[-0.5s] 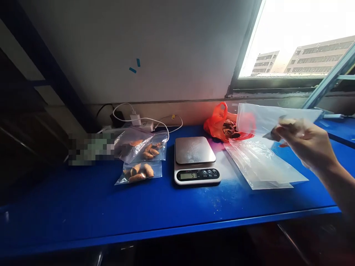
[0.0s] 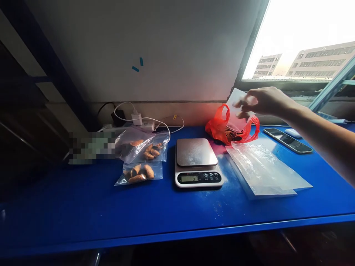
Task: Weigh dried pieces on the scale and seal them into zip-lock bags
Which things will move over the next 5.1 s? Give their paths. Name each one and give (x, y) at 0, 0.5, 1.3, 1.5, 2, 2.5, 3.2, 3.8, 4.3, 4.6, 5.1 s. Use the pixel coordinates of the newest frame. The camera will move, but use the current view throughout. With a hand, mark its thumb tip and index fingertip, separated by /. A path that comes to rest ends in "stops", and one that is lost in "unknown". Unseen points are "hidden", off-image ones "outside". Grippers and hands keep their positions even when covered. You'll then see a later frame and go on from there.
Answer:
clear zip-lock bag: (240, 109) (239, 102) (245, 91) (264, 85) (196, 145) (186, 143) (164, 206) (188, 217) (189, 203) (188, 200) (187, 199)
right hand: (239, 108)/(245, 106) (243, 89)/(246, 90) (261, 73)/(265, 73) (290, 77)/(287, 75) (212, 154)/(215, 143) (211, 151)/(213, 146) (240, 151)/(209, 163) (204, 170)/(209, 182) (211, 165)/(220, 177) (212, 164)/(216, 174) (211, 164)/(213, 169)

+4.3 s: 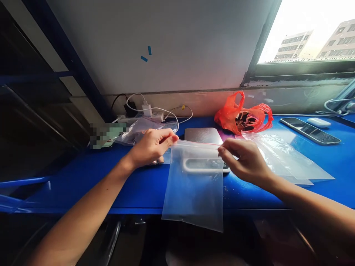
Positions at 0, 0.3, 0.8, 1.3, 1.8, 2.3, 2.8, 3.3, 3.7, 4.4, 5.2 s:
clear zip-lock bag: (195, 185) (194, 182) (193, 181) (190, 184) (194, 190) (201, 197) (193, 183) (208, 208) (214, 211) (195, 198) (197, 196)
left hand: (181, 141)/(173, 150) (176, 143)/(171, 148) (177, 145)/(172, 148) (180, 147)/(177, 148) (182, 151)/(180, 155) (187, 156)/(186, 158) (176, 145)/(175, 148) (195, 163)/(195, 165) (198, 166)/(197, 168) (194, 162)/(196, 165) (193, 157)/(193, 161)
right hand: (218, 151)/(226, 163) (219, 150)/(223, 160) (218, 150)/(220, 156) (215, 157)/(216, 160) (214, 159)/(214, 161) (212, 161)/(209, 162) (219, 151)/(217, 152) (208, 166)/(207, 170) (206, 168)/(205, 171) (214, 163)/(211, 166) (215, 162)/(214, 165)

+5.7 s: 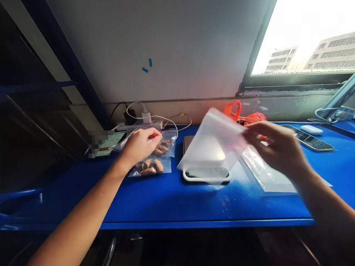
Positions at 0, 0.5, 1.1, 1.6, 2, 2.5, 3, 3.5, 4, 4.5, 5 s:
clear zip-lock bag: (214, 146) (282, 162) stops
clear zip-lock bag: (132, 133) (145, 136) (186, 171) (203, 178) (192, 200) (186, 200) (189, 212) (183, 172) (195, 140) (296, 121) (249, 106)
left hand: (158, 138)/(159, 140) (139, 134)/(140, 132) (180, 163)/(183, 165) (199, 178)/(200, 165) (203, 178)/(202, 183) (194, 167)/(193, 173) (195, 172)/(196, 171) (166, 140)/(161, 141) (161, 139)/(154, 139) (188, 162)/(195, 151) (186, 164)/(194, 157)
right hand: (247, 137)/(244, 137) (282, 131)/(282, 127) (203, 159)/(199, 166) (206, 165)/(213, 174) (206, 184)/(210, 187) (204, 170)/(205, 169) (206, 176)/(205, 181) (217, 154)/(220, 140) (217, 156)/(209, 150) (303, 130)/(303, 123) (259, 92)/(252, 91)

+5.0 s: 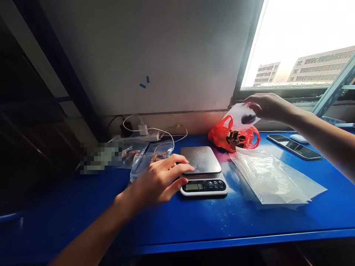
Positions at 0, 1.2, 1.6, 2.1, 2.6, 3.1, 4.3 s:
clear zip-lock bag: (242, 118) (195, 157) (199, 161) (206, 163) (188, 221) (206, 239) (222, 245)
left hand: (184, 178)/(192, 171) (183, 157)/(178, 164) (191, 164)/(182, 171) (189, 173)/(188, 178) (182, 181)/(178, 194) (191, 194)/(187, 204) (197, 186)/(196, 187)
right hand: (250, 105)/(243, 104) (222, 148)/(221, 152) (229, 139)/(227, 144) (223, 141)/(224, 149) (231, 142)/(229, 157) (210, 186)/(212, 192) (204, 186)/(202, 189)

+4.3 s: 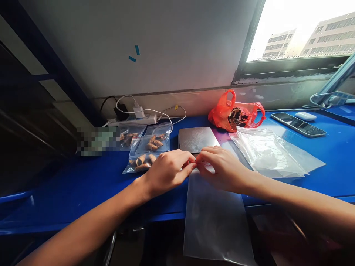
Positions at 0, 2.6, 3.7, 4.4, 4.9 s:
clear zip-lock bag: (216, 214) (267, 150) stops
clear zip-lock bag: (154, 140) (154, 141) (152, 135) (176, 161) (183, 166)
clear zip-lock bag: (142, 162) (142, 162) (142, 162) (131, 190) (129, 172)
left hand: (194, 165)/(193, 166) (144, 140)/(143, 129) (137, 128)/(138, 121) (161, 146)/(170, 146) (165, 150)/(176, 150)
right hand: (201, 165)/(199, 168) (259, 105)/(260, 105) (243, 132)/(235, 127) (201, 154)/(195, 158) (198, 153)/(198, 162)

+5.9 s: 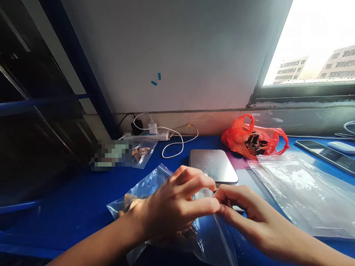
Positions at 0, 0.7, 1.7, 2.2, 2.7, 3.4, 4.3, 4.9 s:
clear zip-lock bag: (197, 233) (186, 222) (190, 166) (242, 136) (270, 120) hidden (209, 252) (220, 224)
left hand: (207, 201)/(213, 211) (201, 188)/(204, 197) (154, 149)/(153, 147) (182, 171)/(188, 163) (182, 161)/(177, 158) (195, 176)/(195, 159) (198, 194)/(195, 195) (188, 172)/(184, 178)
right hand: (215, 208)/(219, 222) (212, 211)/(216, 214) (219, 193)/(203, 175) unknown

